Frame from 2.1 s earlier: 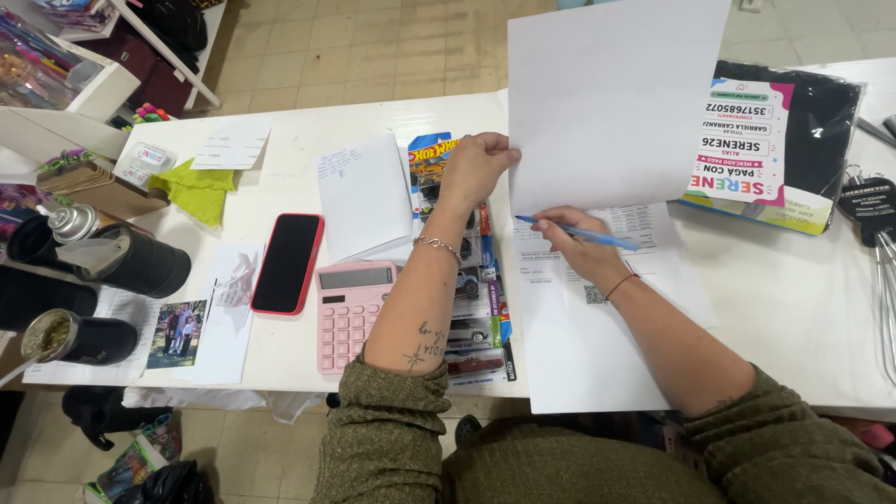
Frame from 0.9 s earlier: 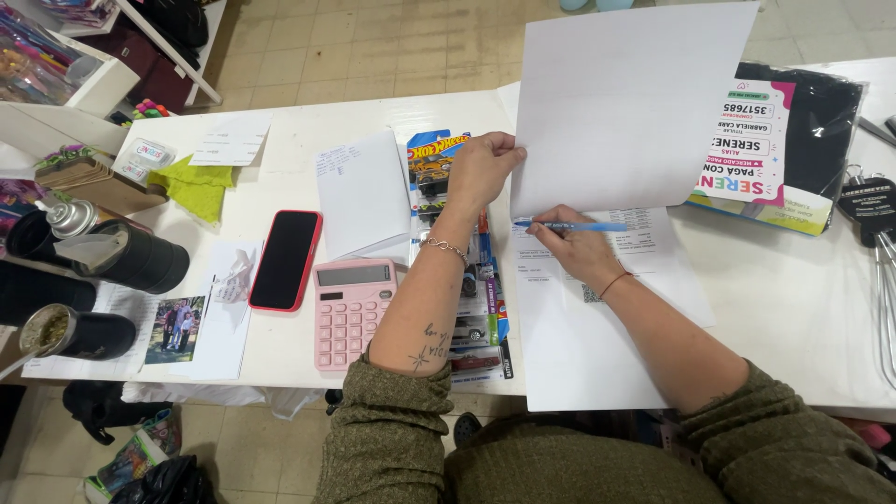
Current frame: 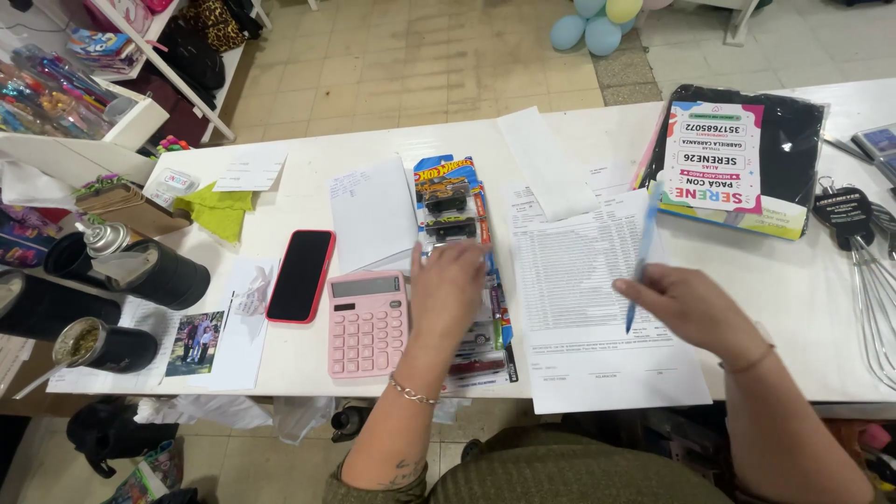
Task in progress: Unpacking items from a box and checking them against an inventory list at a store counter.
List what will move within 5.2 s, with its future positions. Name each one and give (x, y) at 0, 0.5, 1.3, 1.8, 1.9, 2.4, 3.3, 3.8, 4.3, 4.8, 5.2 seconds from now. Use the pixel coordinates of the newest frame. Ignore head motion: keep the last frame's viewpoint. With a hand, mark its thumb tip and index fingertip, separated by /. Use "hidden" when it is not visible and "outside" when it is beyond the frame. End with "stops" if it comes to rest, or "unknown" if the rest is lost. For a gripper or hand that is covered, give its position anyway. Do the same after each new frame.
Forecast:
blue pen: (641, 259) (604, 319) (551, 275) stops
orange Hot Wheels car pack: (448, 193) (448, 193) (455, 167) (462, 163) (459, 154) (619, 210) (746, 323) (739, 328) stops
black packaged stack with Serene sign: (736, 160) (736, 160) (736, 160) (736, 160) (736, 160) (736, 160) (736, 160) (732, 144) (706, 171) (706, 169) (692, 164)
blue-handled scissors: hidden hidden hidden hidden hidden hidden (837, 118) (837, 118) (823, 115) (819, 125) (792, 117)
left hand: (480, 268)/(488, 253) (424, 233)/(420, 221) (434, 205)/(422, 204) (479, 188)/(440, 173) (477, 180)/(435, 165) (638, 288)/(596, 225) (725, 228)/(692, 189) (716, 166)/(670, 139) (805, 127)/(821, 117) (740, 132)/(730, 99) (675, 157)/(634, 151)
right hand: (621, 287)/(642, 312) (547, 256)/(560, 270) (484, 201)/(494, 192) (478, 201)/(493, 188) (484, 207)/(494, 190) (662, 275)/(661, 248) (786, 282)/(807, 258) (753, 225)/(791, 185) (826, 147)/(818, 152) (804, 148)/(808, 152) (786, 153)/(772, 169)

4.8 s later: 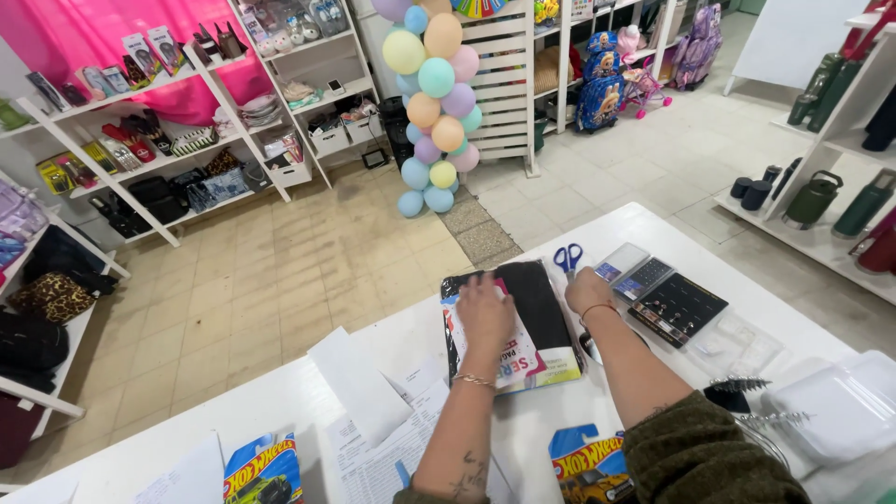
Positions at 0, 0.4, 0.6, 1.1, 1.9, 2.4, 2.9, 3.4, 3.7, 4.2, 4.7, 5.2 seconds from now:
green Hot Wheels car pack: (263, 472) (263, 472) (263, 472) (263, 472) (263, 472) (263, 472) (263, 472) (263, 472) (263, 472) (263, 472) (263, 472) (236, 492)
black packaged stack with Serene sign: (507, 329) (505, 319) (497, 317) (502, 270) (537, 288) stops
blue-handled scissors: (570, 267) (546, 269) (536, 260) (538, 207) (551, 220) (590, 453) outside outside hidden hidden hidden hidden
left hand: (508, 299)/(490, 274) (477, 328)/(448, 327) (470, 325)/(449, 329) (481, 278)/(444, 274) (513, 278)/(487, 274) (594, 496)/(599, 477) outside outside outside outside outside outside
right hand: (571, 286)/(579, 285) (559, 296)/(561, 307) (550, 291)/(554, 290) (553, 237)/(556, 237) (570, 255)/(573, 254) outside/(637, 459) outside outside outside outside outside outside/(280, 486)

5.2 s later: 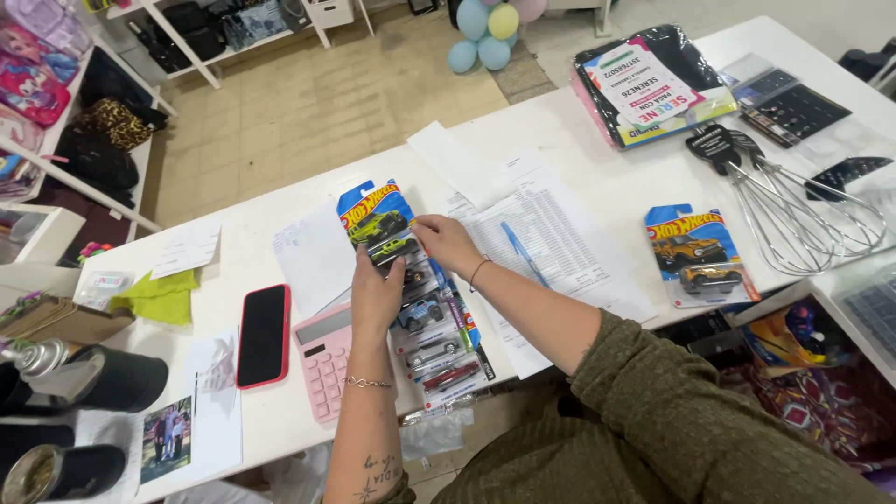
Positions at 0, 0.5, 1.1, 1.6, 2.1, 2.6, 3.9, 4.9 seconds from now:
green Hot Wheels car pack: (378, 224) (385, 193) (674, 221) (703, 232) (709, 233) (735, 254) stops
black Hot Wheels car pack: (414, 279) (414, 279) (414, 279) (414, 279) (414, 279) (394, 259) (698, 194) (746, 177)
bunch of metal whisks: (777, 200) (777, 200) (777, 200) (777, 200) (777, 200) (777, 200) (777, 200) (827, 191)
left hand: (404, 258)/(365, 245) (413, 249)/(399, 217) (686, 265)/(680, 243) (729, 269)/(717, 255) (719, 263)/(709, 236) (454, 277)/(426, 248) (702, 233)/(698, 218) (816, 210)/(841, 167)
right hand: (411, 227)/(414, 222) (426, 230)/(427, 201) (700, 312)/(740, 281) (723, 299)/(757, 288) (713, 295)/(739, 286) (495, 311)/(497, 300) (795, 269)/(803, 256) (888, 188)/outside

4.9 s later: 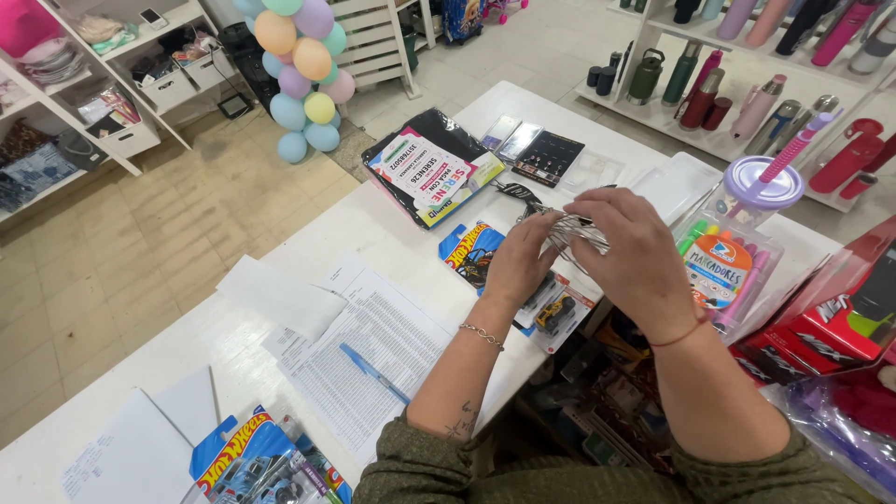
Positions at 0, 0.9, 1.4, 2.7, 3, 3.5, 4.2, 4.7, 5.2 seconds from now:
black Hot Wheels car pack: (476, 255) (482, 256) (484, 259) (512, 271) stops
light blue Hot Wheels car pack: (252, 469) (252, 469) (252, 469) (234, 494) (239, 451) (421, 261) (469, 236) (477, 233) (480, 234)
peeler on tan card: hidden (561, 257) hidden hidden hidden (596, 272) stops
left hand: (560, 246)/(558, 210) (516, 247)/(503, 233) (510, 329)/(482, 259) outside/(241, 502) outside/(250, 460) (451, 301)/(428, 267) (488, 252)/(471, 236) (497, 261)/(484, 246) (498, 260)/(486, 243)
right hand: (573, 236)/(567, 208) (565, 278)/(564, 266) (571, 285)/(565, 258) outside/(257, 499) (290, 496)/(255, 468) (459, 300)/(441, 281) (502, 289)/(525, 264) (537, 314)/(557, 280) (546, 340)/(552, 306)

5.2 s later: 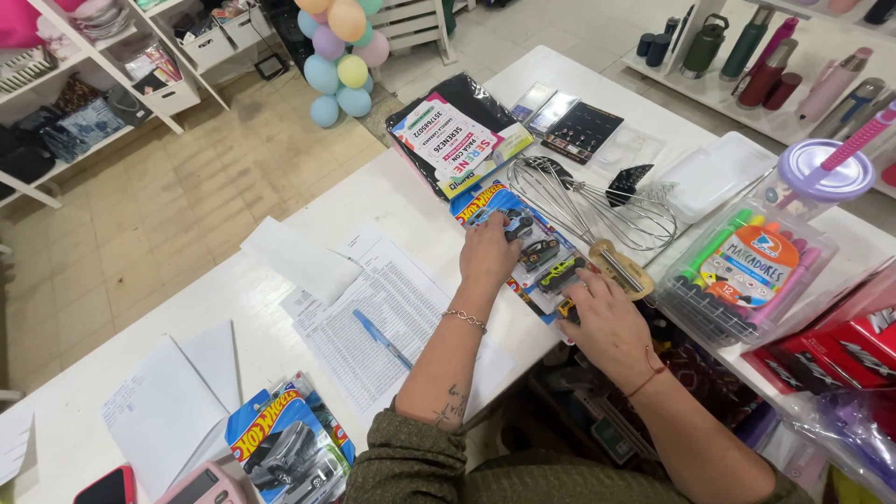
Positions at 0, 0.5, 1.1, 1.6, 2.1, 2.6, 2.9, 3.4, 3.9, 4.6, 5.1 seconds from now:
orange Hot Wheels car pack: (568, 311) (588, 308) stops
light blue Hot Wheels car pack: (498, 216) (520, 226) stops
silver Hot Wheels car pack: (287, 448) (287, 448) (299, 440) (294, 415) (420, 275) (497, 207) (501, 200) (499, 197) (501, 205) (509, 203) (509, 203)
left hand: (516, 244)/(504, 226) (484, 260)/(478, 241) outside/(268, 472) outside/(287, 467) (403, 331)/(401, 291) (491, 217)/(487, 195) (495, 207)/(489, 183) (490, 207)/(485, 193) (486, 219)/(487, 199) (285, 425)/(286, 390) (271, 465)/(274, 428)
right hand: (559, 329)/(569, 295) (511, 338)/(517, 296) outside/(299, 465) (328, 472)/(321, 449) (426, 315)/(412, 290) (529, 248)/(535, 222) (521, 252)/(526, 225) (516, 256)/(509, 226) (518, 258)/(512, 228) (361, 499)/(328, 455) outside/(358, 483)

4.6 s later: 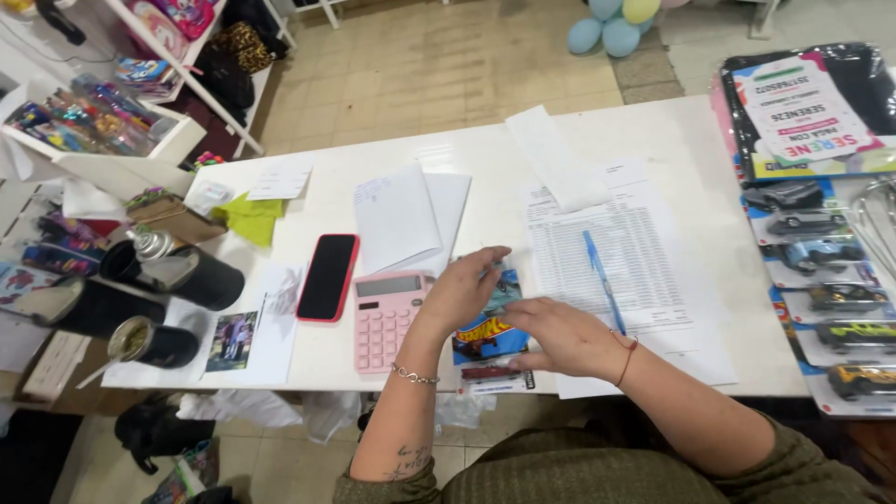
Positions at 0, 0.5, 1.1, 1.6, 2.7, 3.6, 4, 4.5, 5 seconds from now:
dark red Hot Wheels car pack: (493, 372) (497, 369) (535, 346) (695, 253) (795, 193) (777, 188) (771, 193) stops
black packaged stack with Serene sign: (808, 115) (808, 115) (808, 115) (808, 115) (808, 115) (809, 115) (811, 106) (787, 112) (799, 103)
left hand: (494, 275)/(506, 250) (468, 296)/(479, 272) (552, 274)/(560, 251) (686, 282)/(694, 249) (799, 212)/(804, 188) (759, 137)/(728, 134) (775, 128)/(731, 137) (773, 112)/(716, 126) (769, 99)/(730, 118)
right hand: (515, 367)/(503, 320) (517, 387)/(507, 356) (561, 362)/(542, 341) (721, 283)/(718, 254) (845, 227)/(868, 222) (814, 190)/(799, 179) (853, 135)/(857, 131) (830, 140)/(870, 128) (774, 201)/(759, 181)

